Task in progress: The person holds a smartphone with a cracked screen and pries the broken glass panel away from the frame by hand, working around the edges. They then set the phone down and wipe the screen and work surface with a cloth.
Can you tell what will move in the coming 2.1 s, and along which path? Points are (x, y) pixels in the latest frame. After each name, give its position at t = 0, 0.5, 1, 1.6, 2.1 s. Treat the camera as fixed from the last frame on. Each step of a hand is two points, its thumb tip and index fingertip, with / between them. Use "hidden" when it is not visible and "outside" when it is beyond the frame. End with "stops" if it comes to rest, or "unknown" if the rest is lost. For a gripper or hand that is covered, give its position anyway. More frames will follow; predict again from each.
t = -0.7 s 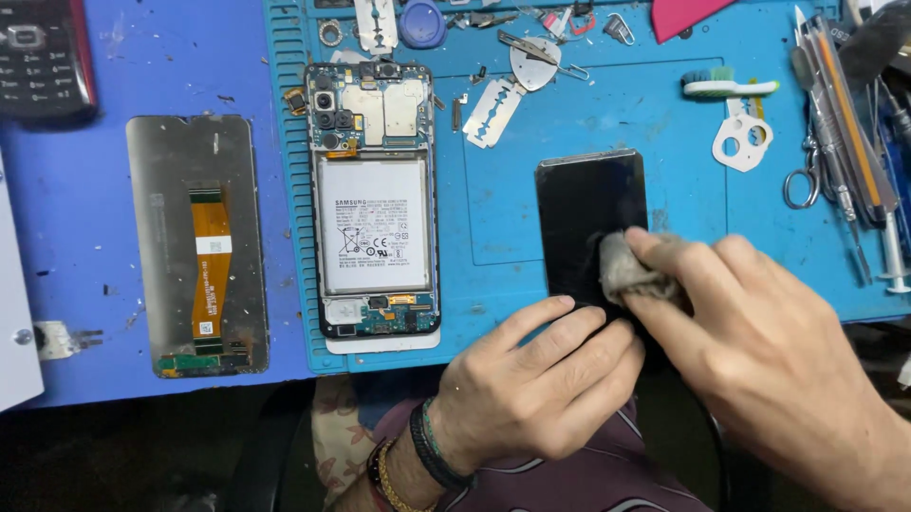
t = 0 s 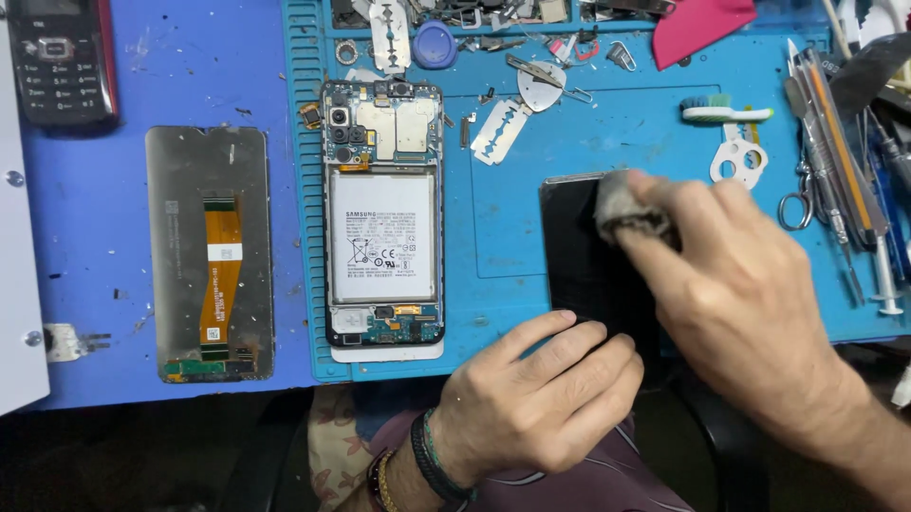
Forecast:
crumpled gray cleaning cloth: (629, 208) (645, 201) (658, 199) (665, 220) (658, 209)
right hand: (650, 242)/(629, 211) (670, 236)/(642, 201) (678, 235)/(652, 195) (691, 255)/(661, 212) (686, 247)/(655, 201)

